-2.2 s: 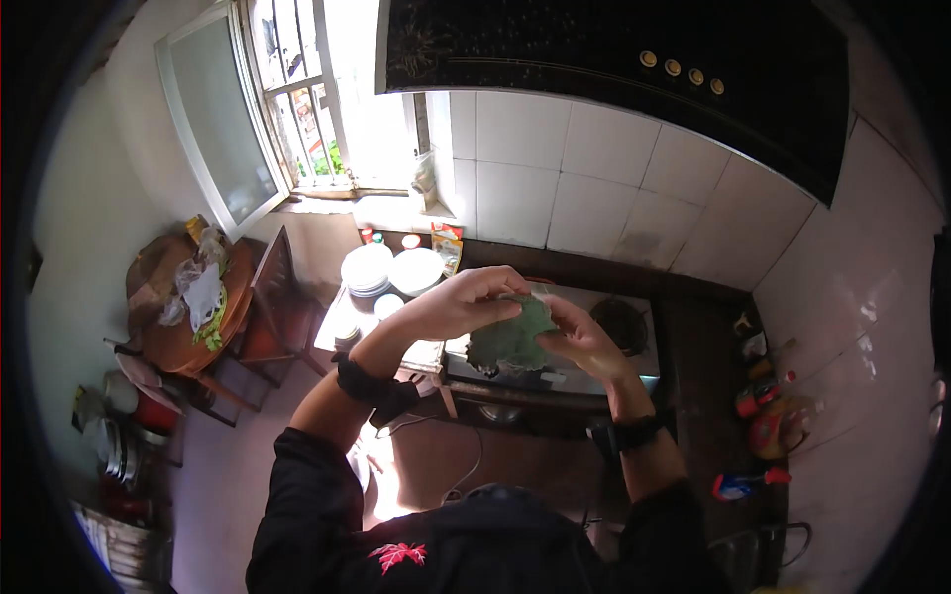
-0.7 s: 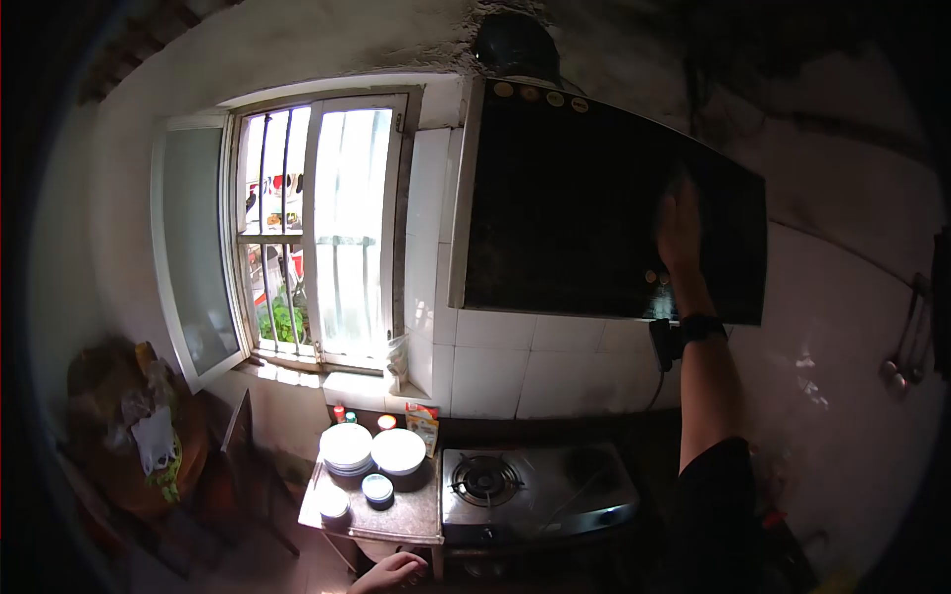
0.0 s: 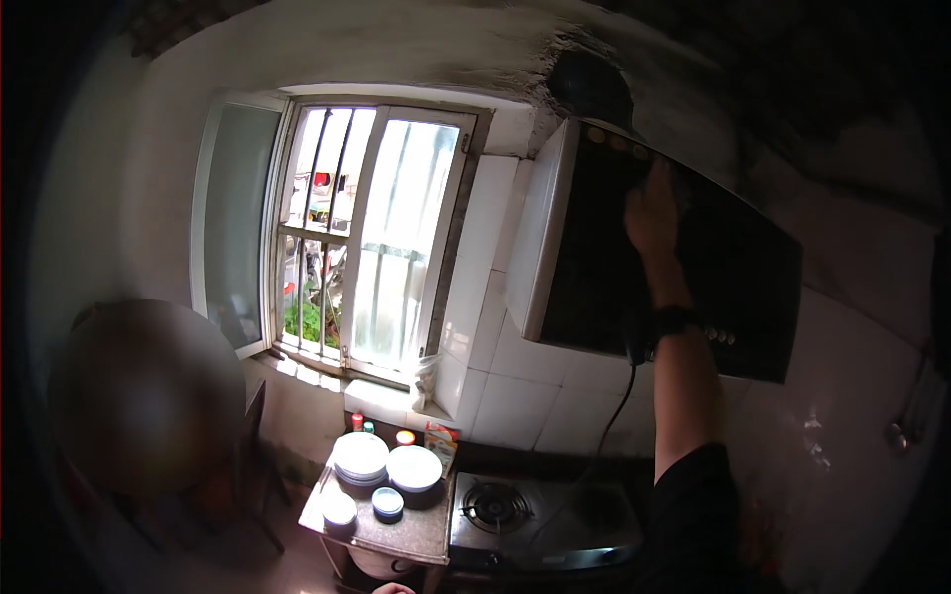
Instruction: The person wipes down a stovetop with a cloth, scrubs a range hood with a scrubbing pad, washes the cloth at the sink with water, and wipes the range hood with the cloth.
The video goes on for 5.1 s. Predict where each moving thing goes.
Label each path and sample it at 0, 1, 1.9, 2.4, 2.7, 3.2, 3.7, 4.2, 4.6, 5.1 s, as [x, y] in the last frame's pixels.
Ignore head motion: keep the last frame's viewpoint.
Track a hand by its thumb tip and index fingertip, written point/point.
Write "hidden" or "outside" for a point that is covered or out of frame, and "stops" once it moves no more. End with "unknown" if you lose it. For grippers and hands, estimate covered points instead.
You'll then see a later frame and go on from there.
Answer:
green cleaning cloth: [664, 181] [568, 239] [708, 274] [561, 299] [548, 311] [594, 329] [698, 359] [684, 358] [760, 370] [788, 379]
left hand: [409, 593]/outside outside outside outside outside outside outside [493, 593]/outside [581, 589]/[581, 590] [635, 571]/[634, 573]
right hand: [640, 188]/[661, 159] [553, 284]/[538, 235] [686, 283]/[705, 255] [558, 330]/[557, 283] [531, 352]/[535, 299] [587, 355]/[582, 317] [689, 373]/[691, 349] [678, 372]/[681, 352] [754, 383]/[758, 368] [787, 383]/[797, 367]

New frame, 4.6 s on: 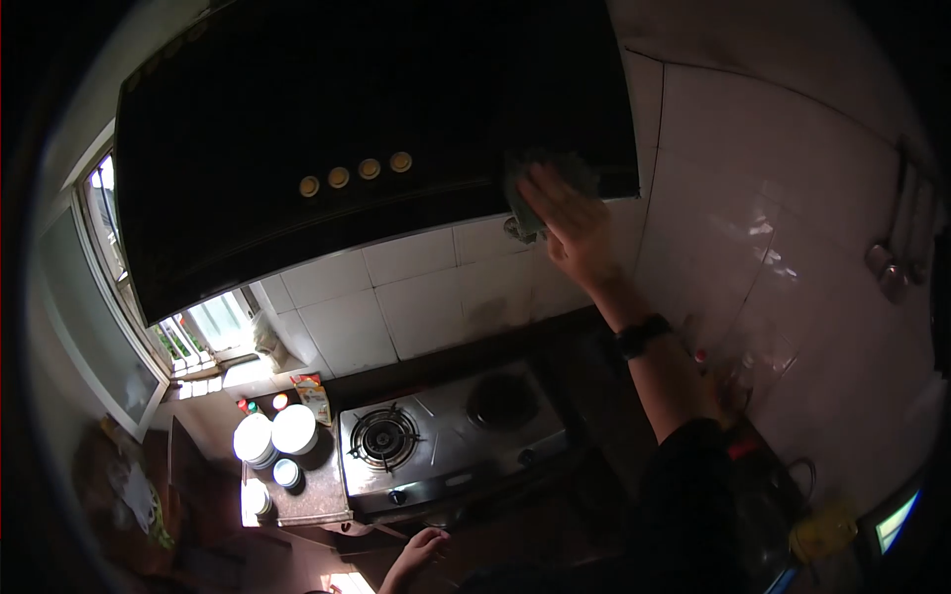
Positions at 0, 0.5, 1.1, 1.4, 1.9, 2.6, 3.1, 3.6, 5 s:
green cleaning cloth: [547, 186] [642, 184] [615, 88] [613, 74] [690, 146] [651, 281] [716, 134] [614, 44] [214, 186]
left hand: [442, 538]/[447, 537] [496, 513]/[501, 512] [513, 495]/[517, 495] [510, 493]/[515, 494] [503, 495]/[507, 495] [545, 493]/[545, 495] [528, 496]/[530, 498] [495, 502]/[500, 504] [422, 544]/[431, 546]
right hand: [552, 210]/[527, 184] [643, 192]/[655, 159] [628, 69]/[626, 79] [626, 51]/[628, 52] [695, 136]/[697, 120] [670, 277]/[658, 265] [725, 133]/[720, 116] [622, 54]/[618, 25] [220, 209]/[196, 169]

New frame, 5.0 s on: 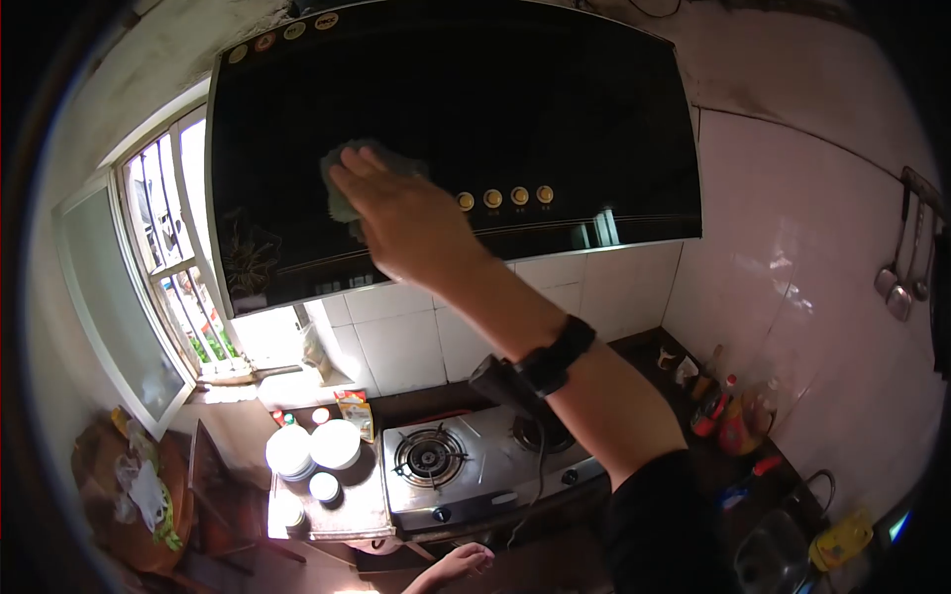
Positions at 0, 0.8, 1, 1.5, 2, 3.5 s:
green cleaning cloth: [369, 181] [502, 212] [512, 237] [590, 211] [565, 195] [452, 306]
left hand: [484, 554]/[491, 556] [438, 483]/[445, 477] [452, 487]/[457, 479] [485, 517]/[490, 509] [490, 520]/[494, 513] [467, 549]/[472, 543]
right hand: [371, 206]/[348, 160] [518, 248]/[485, 220] [508, 274]/[483, 239] [565, 238]/[565, 199] [564, 219]/[547, 207] [463, 323]/[439, 296]

